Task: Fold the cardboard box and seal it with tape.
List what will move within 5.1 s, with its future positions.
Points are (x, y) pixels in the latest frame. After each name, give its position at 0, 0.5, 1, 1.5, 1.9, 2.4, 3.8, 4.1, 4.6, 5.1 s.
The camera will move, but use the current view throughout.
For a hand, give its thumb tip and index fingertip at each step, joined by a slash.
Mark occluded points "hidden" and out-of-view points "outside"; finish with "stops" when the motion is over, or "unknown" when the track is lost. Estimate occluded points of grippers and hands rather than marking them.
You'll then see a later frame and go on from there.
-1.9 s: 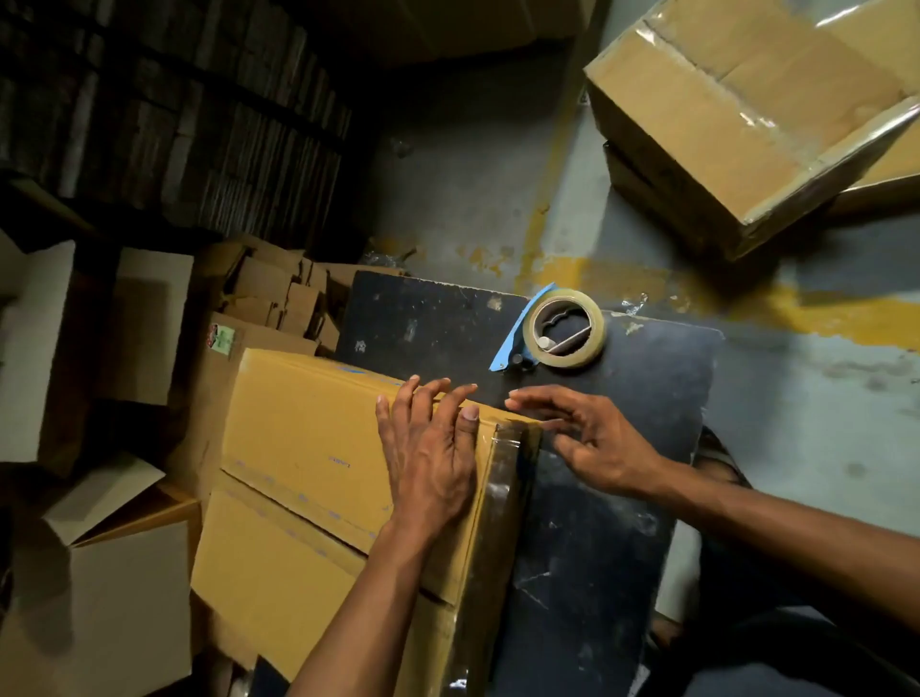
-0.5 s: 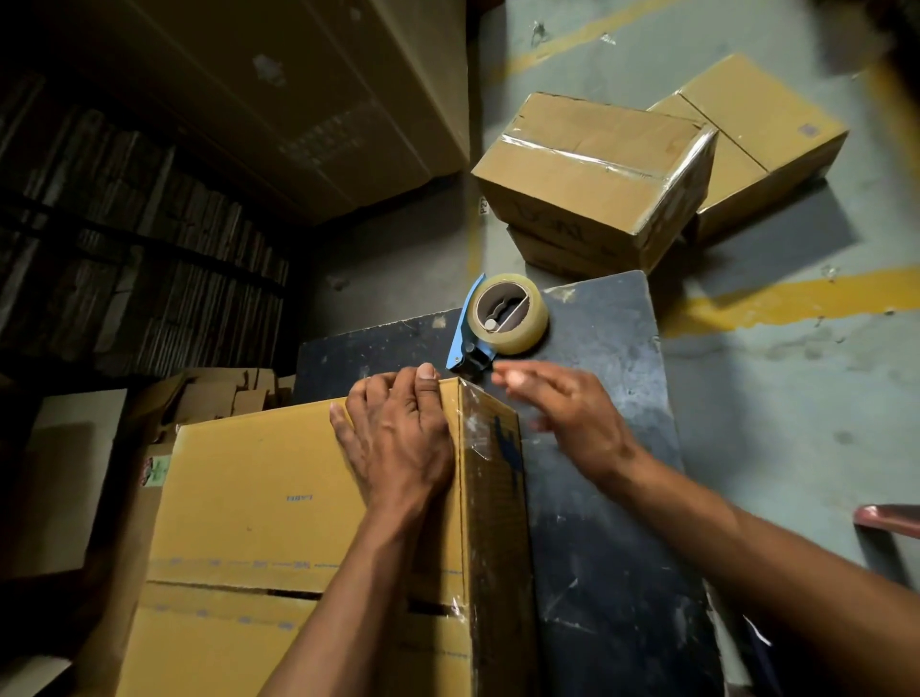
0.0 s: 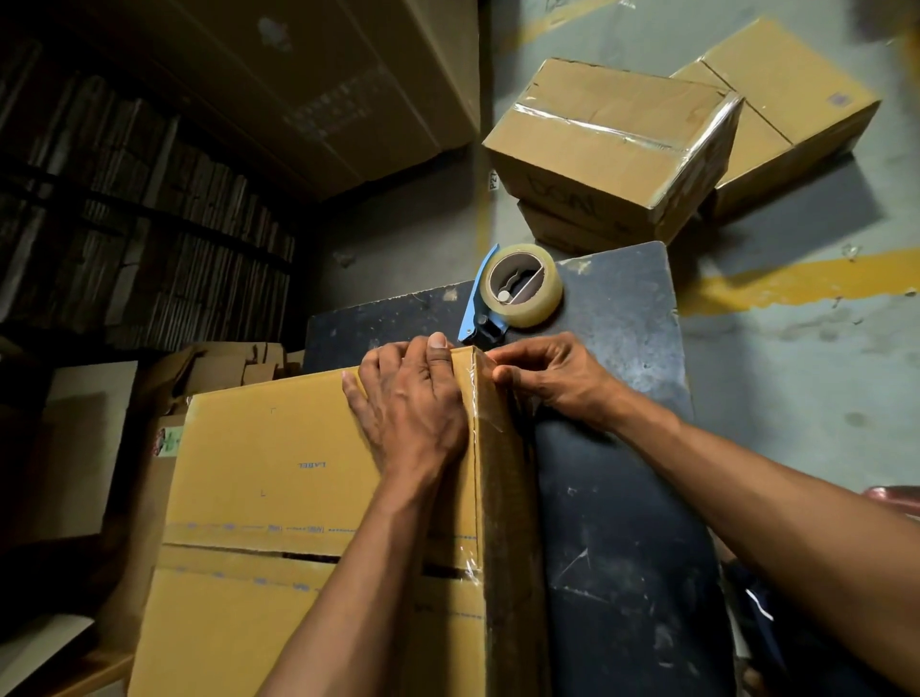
closed yellow cardboard box: (333, 546) (335, 551) (335, 563) (331, 594) (313, 623) (305, 633) (320, 625) (310, 640) (304, 681) outside
left hand: (430, 337)/(441, 354) (428, 338)/(441, 357) (430, 343)/(437, 353) (425, 408)/(407, 364) outside/(394, 628) outside outside outside outside outside
right hand: (500, 378)/(489, 359) (463, 497)/(477, 386) (459, 525)/(472, 399) (468, 545)/(468, 422) (490, 629)/(479, 484) outside/(435, 619) outside outside outside outside

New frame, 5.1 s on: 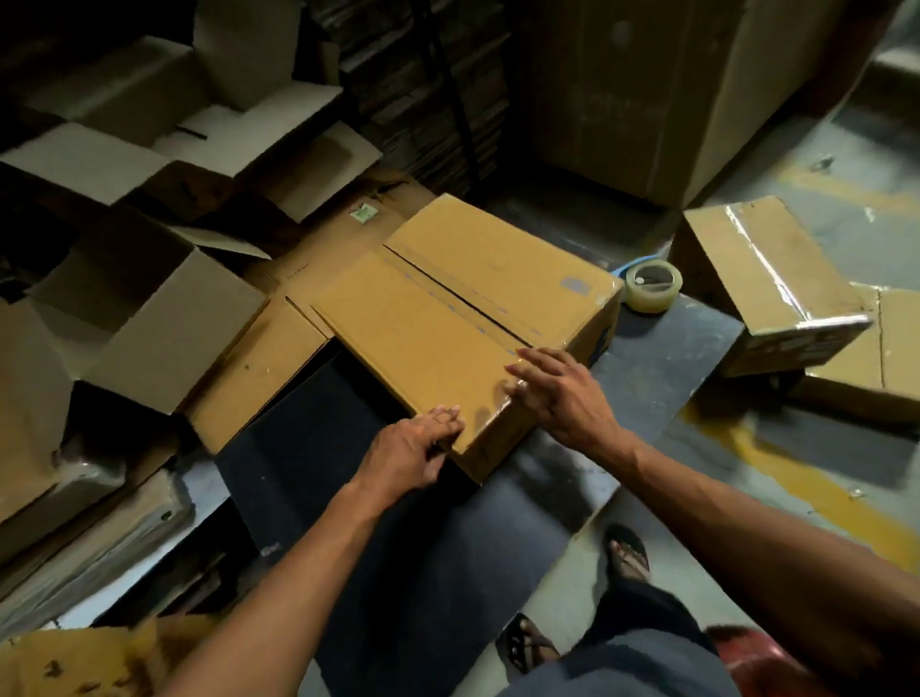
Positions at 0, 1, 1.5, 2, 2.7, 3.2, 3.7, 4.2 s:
closed yellow cardboard box: (463, 316) (420, 342) (419, 335) (429, 374) (425, 322) (436, 317) (442, 312) (434, 317)
blue tape dispenser with tape roll: (648, 285) (648, 285) (648, 285) (648, 285) (648, 285) (644, 288) (642, 310) (609, 325)
left hand: (432, 456)/(461, 419) (488, 376)/(448, 359) (370, 412)/(373, 392) (459, 441)/(399, 447) (424, 386)/(378, 387) (546, 339)/(502, 323) (553, 322)/(512, 319) (513, 313)/(556, 318)
right hand: (512, 387)/(507, 362) (496, 293)/(499, 263) (510, 382)/(510, 360) (521, 317)/(513, 291) (537, 337)/(522, 290) (636, 272)/(615, 255) (645, 293)/(632, 292) (621, 315)/(577, 290)

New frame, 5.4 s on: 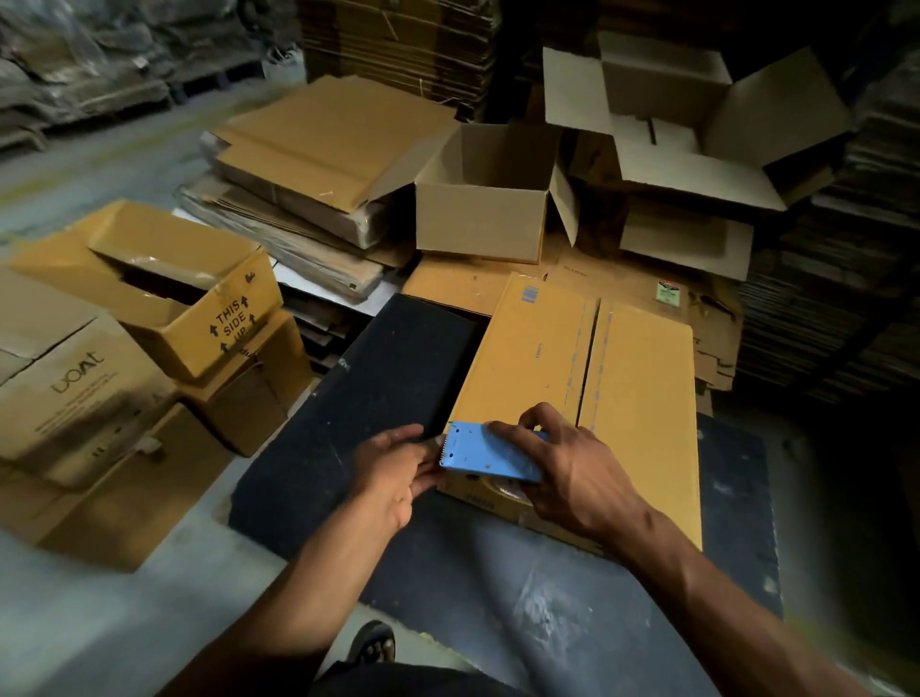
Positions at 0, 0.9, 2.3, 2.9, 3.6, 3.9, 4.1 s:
blue tape dispenser with tape roll: (499, 460) (519, 465) (504, 464) (518, 471) (603, 497) (642, 510) (637, 523)
left hand: (443, 446)/(426, 433) (407, 445)/(398, 434) (473, 496)/(451, 411) (457, 479)/(476, 442) (462, 466)/(477, 440) stops
right hand: (504, 486)/(495, 421) (533, 477)/(504, 427) (509, 471)/(484, 426) (533, 487)/(489, 445) (620, 515)/(564, 465) (648, 527)/(601, 475) (649, 535)/(597, 486)

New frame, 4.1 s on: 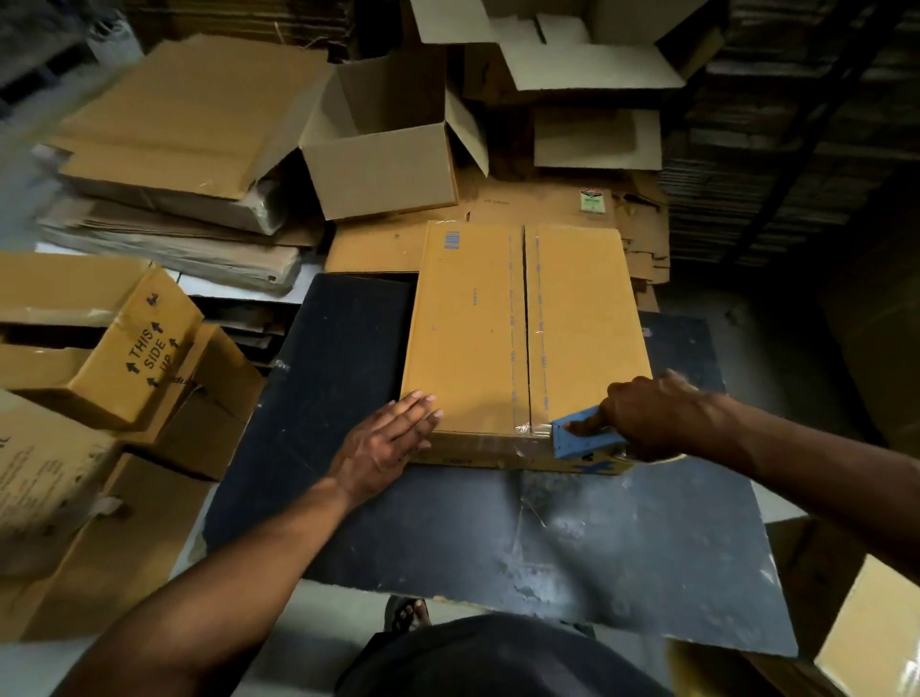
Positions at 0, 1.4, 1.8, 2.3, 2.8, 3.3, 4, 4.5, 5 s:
closed yellow cardboard box: (526, 338) (538, 342) (545, 337) (550, 340) (554, 341) (558, 338) (594, 338) (634, 343) (660, 332)
blue tape dispenser with tape roll: (601, 438) (605, 434) (604, 435) (664, 432) (717, 428) (707, 436) (769, 456) (683, 460) (732, 508)
left hand: (423, 437)/(436, 407) (605, 494)/(541, 424) (603, 487)/(547, 419) (588, 482)/(545, 425) (580, 484)/(542, 432) (684, 483)/(656, 415) (694, 484)/(655, 415) (665, 475)/(666, 429) (696, 474)/(659, 442)
right hand: (614, 446)/(557, 415) (627, 431)/(569, 413) (627, 433)/(575, 414) (705, 439)/(627, 417) (747, 440)/(684, 412) (735, 444)/(679, 417) (799, 463)/(741, 435) (718, 467)/(701, 450) (757, 496)/(711, 489)

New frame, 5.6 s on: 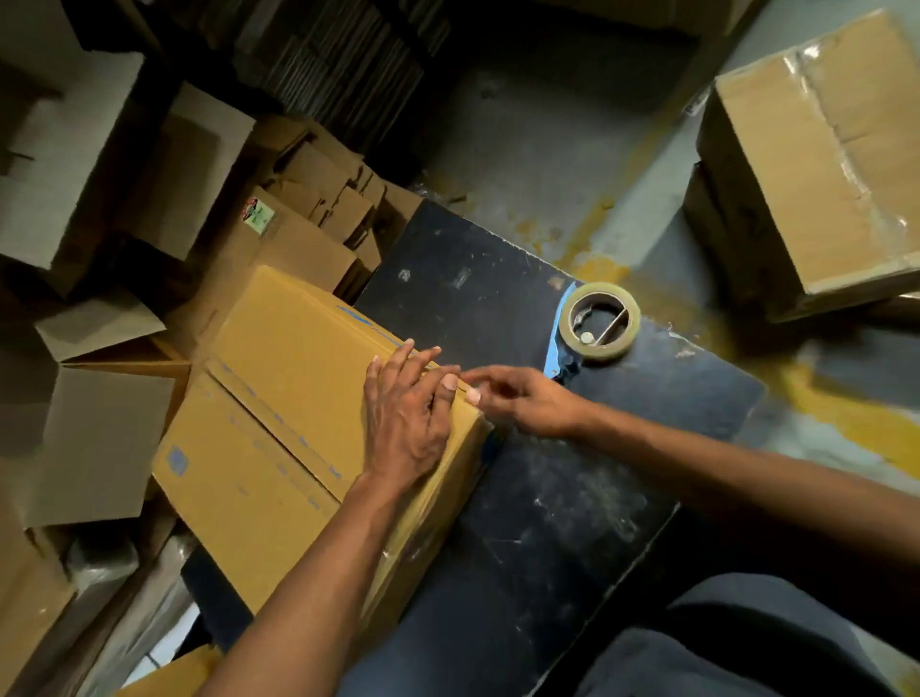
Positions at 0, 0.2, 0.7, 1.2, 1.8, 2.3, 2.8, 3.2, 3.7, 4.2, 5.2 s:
closed yellow cardboard box: (309, 446) (308, 458) (296, 451) (295, 448) (295, 428) (295, 440) (289, 455) (282, 456) (279, 462) (277, 461) (262, 464)
left hand: (443, 376)/(453, 368) (444, 374)/(452, 374) (409, 319)/(417, 328) (407, 315)/(417, 325) (392, 294)/(406, 301) (372, 292)/(397, 297) (280, 536)/(290, 508) (358, 631)/(318, 571) (364, 629)/(323, 568) (375, 623)/(324, 570) (248, 540)/(222, 555)
right hand: (467, 392)/(460, 388) (490, 403)/(480, 397) (484, 434)/(464, 362) (463, 410)/(468, 337) (420, 320)/(418, 309) (419, 349)/(419, 296) (388, 516)/(357, 430) (394, 572)/(343, 506) (374, 607)/(328, 558) (382, 586)/(330, 555) (268, 465)/(269, 392)

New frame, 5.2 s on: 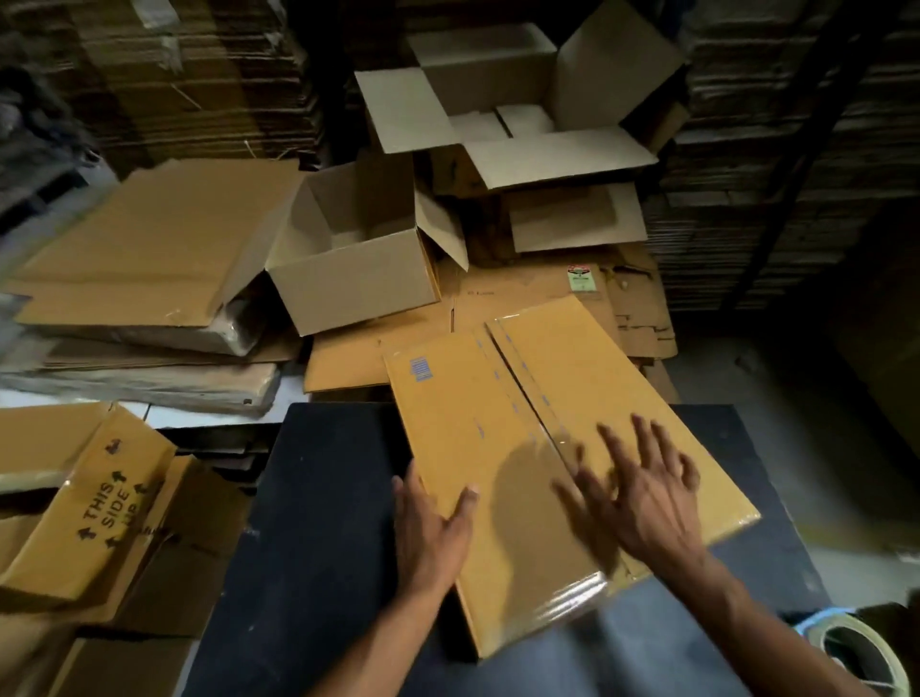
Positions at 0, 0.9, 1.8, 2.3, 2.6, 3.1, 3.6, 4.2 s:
closed yellow cardboard box: (546, 453) outside outside hidden hidden hidden hidden hidden
open brown cardboard box: (356, 244) (356, 244) (356, 244) (356, 244) (356, 244) (352, 248) (348, 259) (345, 331)
left hand: (472, 481)/(417, 459) outside outside (744, 379)/(711, 347) (423, 282)/(414, 264) (281, 286)/(267, 277) (274, 262)/(269, 279) (221, 327)/(208, 379)
right hand: (577, 467)/(603, 420) outside outside unknown

